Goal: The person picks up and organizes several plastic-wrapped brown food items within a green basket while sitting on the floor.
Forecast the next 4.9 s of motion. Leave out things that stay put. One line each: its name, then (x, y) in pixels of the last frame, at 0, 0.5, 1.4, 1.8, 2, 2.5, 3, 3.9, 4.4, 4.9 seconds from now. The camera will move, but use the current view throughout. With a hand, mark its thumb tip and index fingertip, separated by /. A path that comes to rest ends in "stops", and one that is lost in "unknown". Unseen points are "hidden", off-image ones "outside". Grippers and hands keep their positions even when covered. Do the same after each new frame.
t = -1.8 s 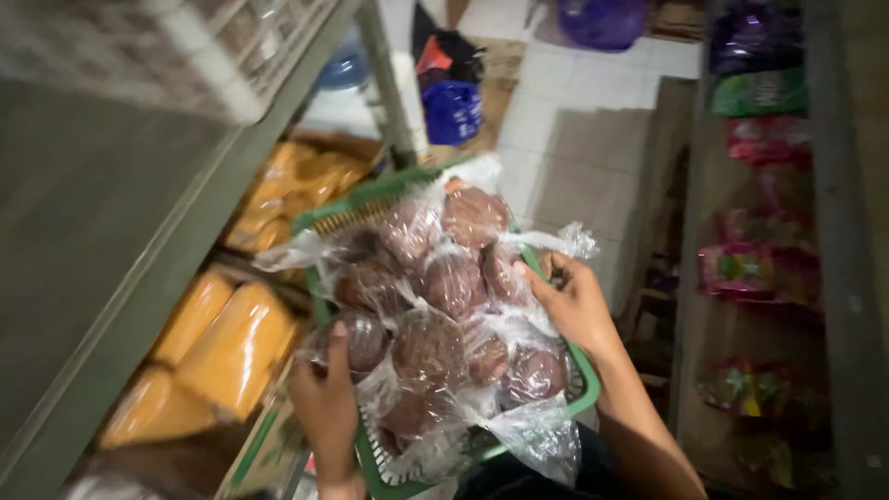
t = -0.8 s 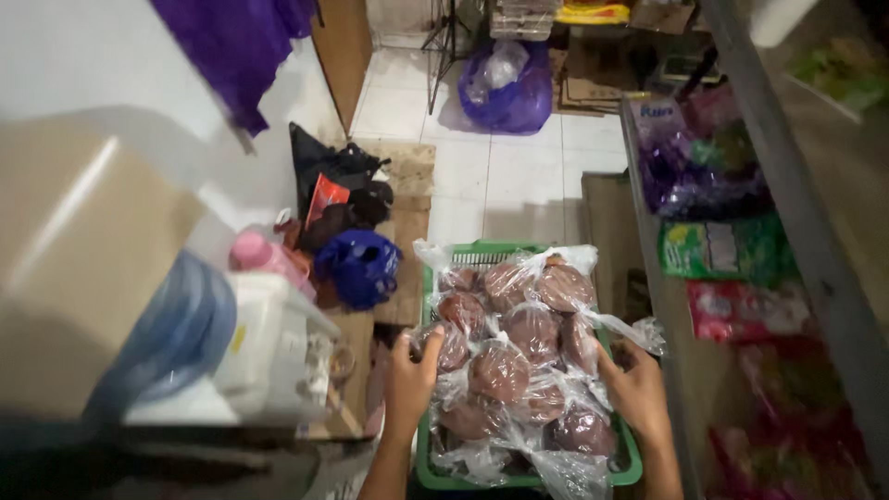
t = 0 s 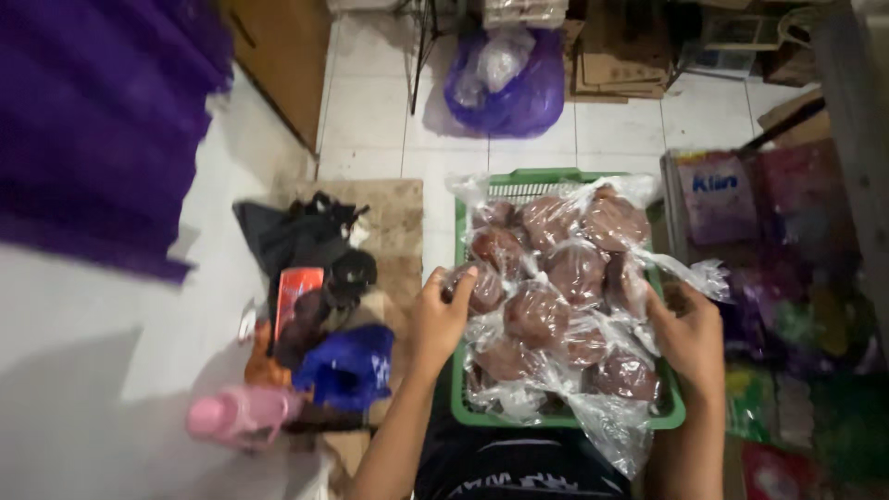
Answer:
green plastic basket: (563, 303) (516, 238) (488, 183) (480, 175) stops
stack of wrapped brown discs: (614, 222) (614, 222) (614, 222) (614, 222) (614, 222) (614, 222) (614, 222) (614, 222) (614, 222) (492, 215)
left hand: (472, 272)/(463, 281) (437, 206)/(428, 219) (444, 154)/(432, 165) (443, 145)/(435, 154) (451, 137)/(442, 146) (466, 153)/(453, 161) (472, 114)/(473, 70) (471, 74)/(481, 82) (478, 100)/(482, 112) (467, 81)/(476, 97)
right hand: (648, 293)/(651, 293) (587, 229)/(593, 227) (546, 206)/(551, 220) (528, 197)/(532, 209) (533, 203)/(538, 213) (520, 206)/(534, 216) (506, 186)/(520, 182) (506, 194)/(528, 185) (520, 164)/(522, 165) (529, 115)/(535, 117)

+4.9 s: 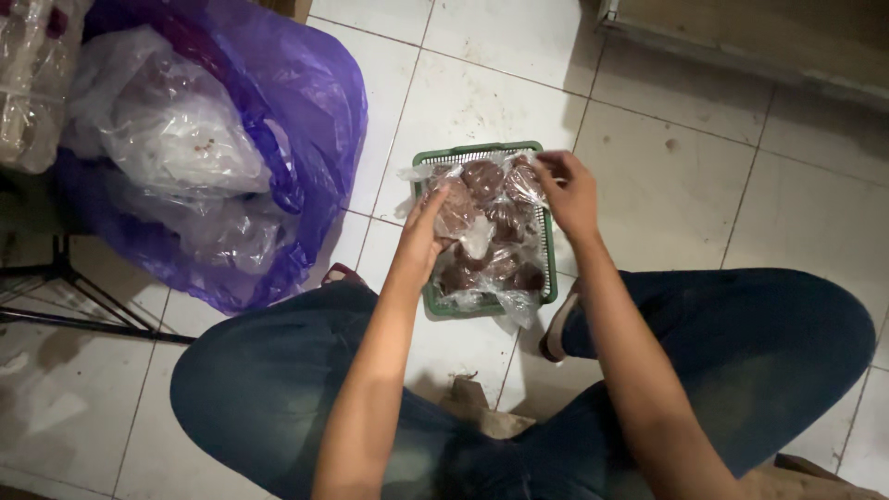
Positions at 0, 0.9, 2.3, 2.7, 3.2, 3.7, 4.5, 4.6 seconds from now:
stack of wrapped brown discs: (458, 211) (463, 190) (462, 194) (388, 186) (368, 194) (406, 199) stops
left hand: (443, 192)/(450, 186) (482, 230)/(460, 170) (476, 232)/(441, 189) (391, 226)/(363, 184) (362, 211)/(325, 173) (416, 209)/(375, 169) (412, 206)/(371, 172) (418, 210)/(379, 175)
right hand: (534, 170)/(535, 162) (531, 200)/(536, 190) (482, 239)/(487, 177) (532, 172)/(534, 144) (416, 257)/(417, 224) (426, 254)/(428, 236) (439, 236)/(451, 217) (431, 240)/(449, 214)

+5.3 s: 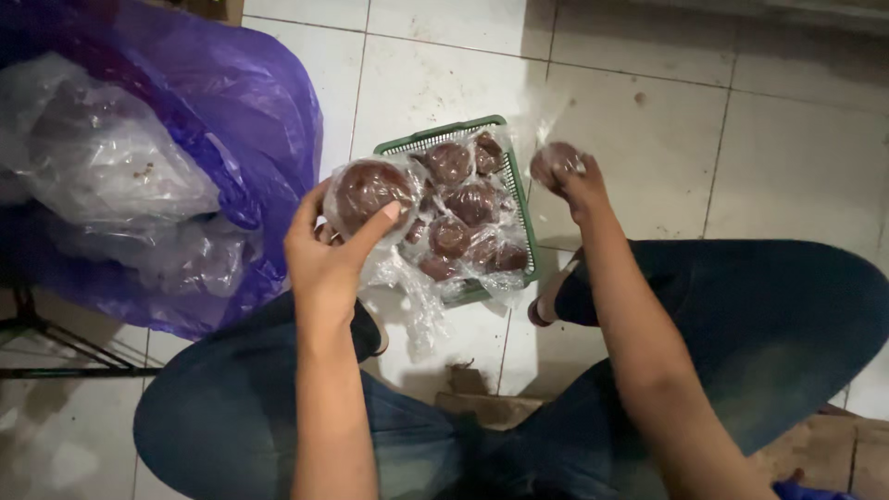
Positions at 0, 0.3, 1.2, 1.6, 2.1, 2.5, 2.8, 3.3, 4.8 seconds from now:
stack of wrapped brown discs: (374, 196) (374, 194) (412, 191) (396, 218) (400, 205) (351, 197) (348, 206) (335, 212) (357, 207)
small wrapped brown disc: (558, 164) (550, 179) (548, 184) (548, 184) (548, 184) hidden hidden hidden hidden
wrapped brown disc: (472, 203) (472, 203) (475, 203) (466, 207) (559, 161) (541, 172) (533, 184) stops
small wrapped brown lump: (488, 151) (488, 151) (488, 151) (488, 151) (488, 151) (488, 151) (488, 151) (477, 140) (531, 145)
wrapped brown disc: (449, 161) (449, 161) (449, 161) (449, 161) (449, 161) (449, 161) (443, 162) (465, 187) (477, 157)
left hand: (390, 210)/(348, 178) (394, 207)/(353, 174) (430, 199)/(391, 170) (412, 230)/(379, 202) (411, 212)/(384, 193) (366, 199)/(337, 190) (362, 211)/(330, 203) (350, 215)/(319, 205) (372, 210)/(334, 200)
right hand: (555, 166)/(579, 151) (554, 185)/(568, 163) (468, 229)/(483, 185) (452, 222)/(474, 186) (563, 165)/(564, 161) (540, 172)/(570, 156) (444, 172)/(453, 135) (472, 177)/(484, 156) (474, 168)/(485, 136)

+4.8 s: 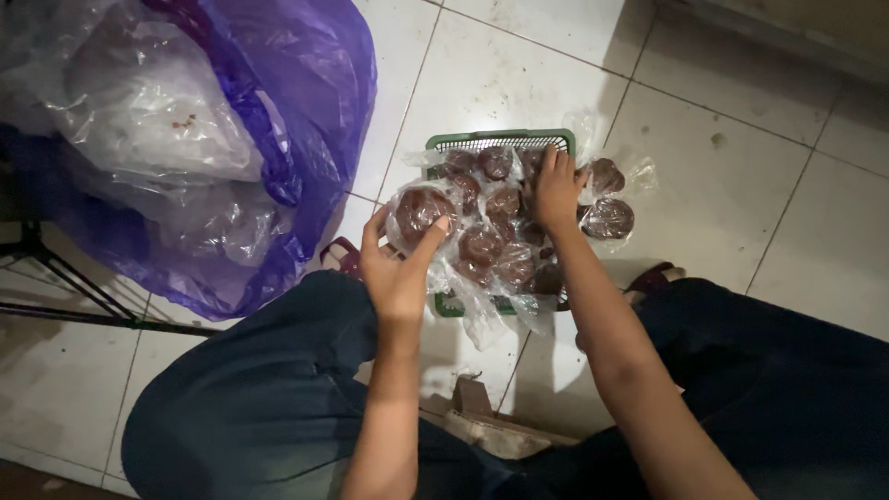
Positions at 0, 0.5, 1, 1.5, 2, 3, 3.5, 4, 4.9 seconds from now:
stack of wrapped brown discs: (424, 214) (426, 220) (430, 216) (406, 213) (402, 211) (398, 208) (397, 210) (407, 213) (411, 207)
wrapped brown disc: (539, 169) (575, 193) (596, 197) (600, 186) stops
left hand: (441, 223)/(399, 200) (444, 226)/(402, 203) (446, 228)/(403, 203) (424, 219)/(381, 203) (418, 216)/(377, 200) (413, 211)/(371, 199) (414, 214)/(371, 200) (420, 218)/(377, 203) (428, 209)/(389, 195)
right hand: (530, 178)/(550, 148) (579, 186)/(578, 170) (604, 204)/(619, 183) (471, 209)/(479, 174) (473, 210)/(479, 176) (453, 194)/(452, 160) (476, 212)/(464, 177) (507, 180)/(500, 184) (490, 179)/(516, 150)

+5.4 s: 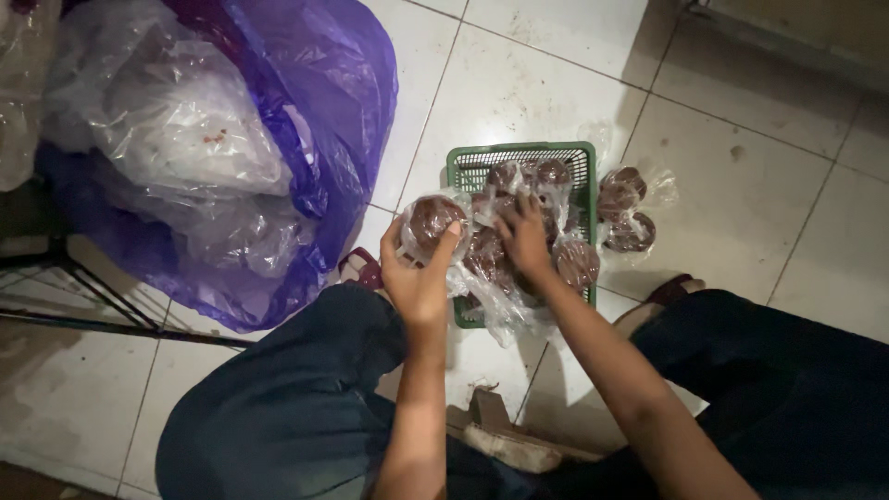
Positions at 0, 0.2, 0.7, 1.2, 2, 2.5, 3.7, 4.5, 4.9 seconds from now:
stack of wrapped brown discs: (436, 224) (436, 222) (442, 228) (445, 230) (486, 232) (480, 229) (428, 222) (428, 225) (433, 232)
wrapped brown disc: hidden hidden (555, 242) (549, 244) (621, 180) (612, 185) (607, 178) stops
wrapped brown round piece: hidden hidden hidden hidden hidden hidden hidden (480, 225) (511, 240)
left hand: (454, 225)/(411, 208) (453, 229)/(409, 212) (458, 237)/(413, 214) (462, 236)/(419, 217) (503, 246)/(460, 215) (496, 244)/(453, 212) (445, 232)/(407, 210) (444, 231)/(402, 212) (453, 240)/(409, 218)
right hand: (495, 220)/(497, 204) (488, 233)/(498, 208) (538, 237)/(538, 226) (586, 217)/(592, 212) (631, 234)/(641, 203) (618, 231)/(646, 206) (477, 225)/(477, 197) (476, 248)/(473, 207) (529, 266)/(523, 232)

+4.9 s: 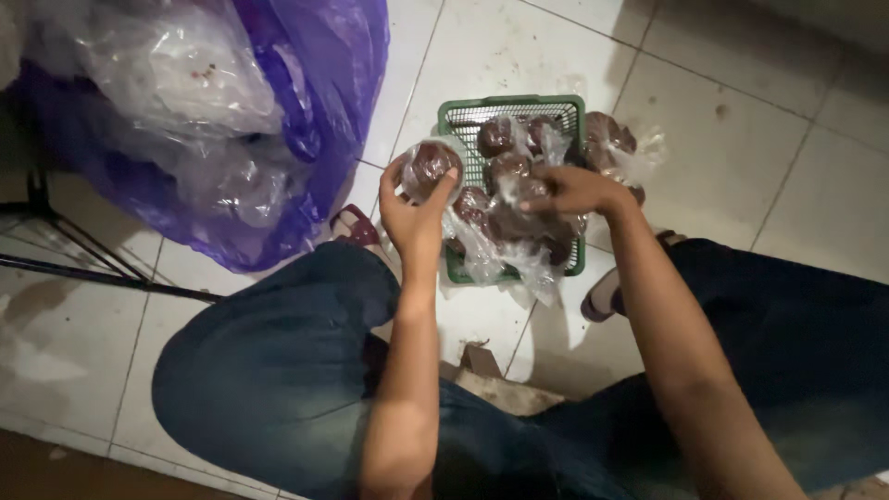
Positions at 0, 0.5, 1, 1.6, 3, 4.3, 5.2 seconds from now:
stack of wrapped brown discs: (432, 167) (430, 169) (432, 159) (429, 148) (416, 140) (429, 150) (437, 156)
wrapped brown round piece: (510, 174) (515, 175) hidden hidden (492, 134) (503, 153) (569, 134)
small dark wrapped disc: (496, 136) (496, 136) (498, 136) (479, 150) (468, 121) stops
left hand: (453, 173)/(408, 155) (450, 175)/(402, 160) (449, 162)/(406, 148) (445, 152)/(408, 138) (415, 144)/(400, 133) (430, 153)/(419, 142) (439, 154)/(422, 143)
right hand: (525, 211)/(518, 180) (527, 249)/(522, 223) (496, 135)/(522, 120) (475, 157)/(491, 137) (475, 154)/(489, 123) (510, 188)/(516, 148) (547, 153)/(576, 123)

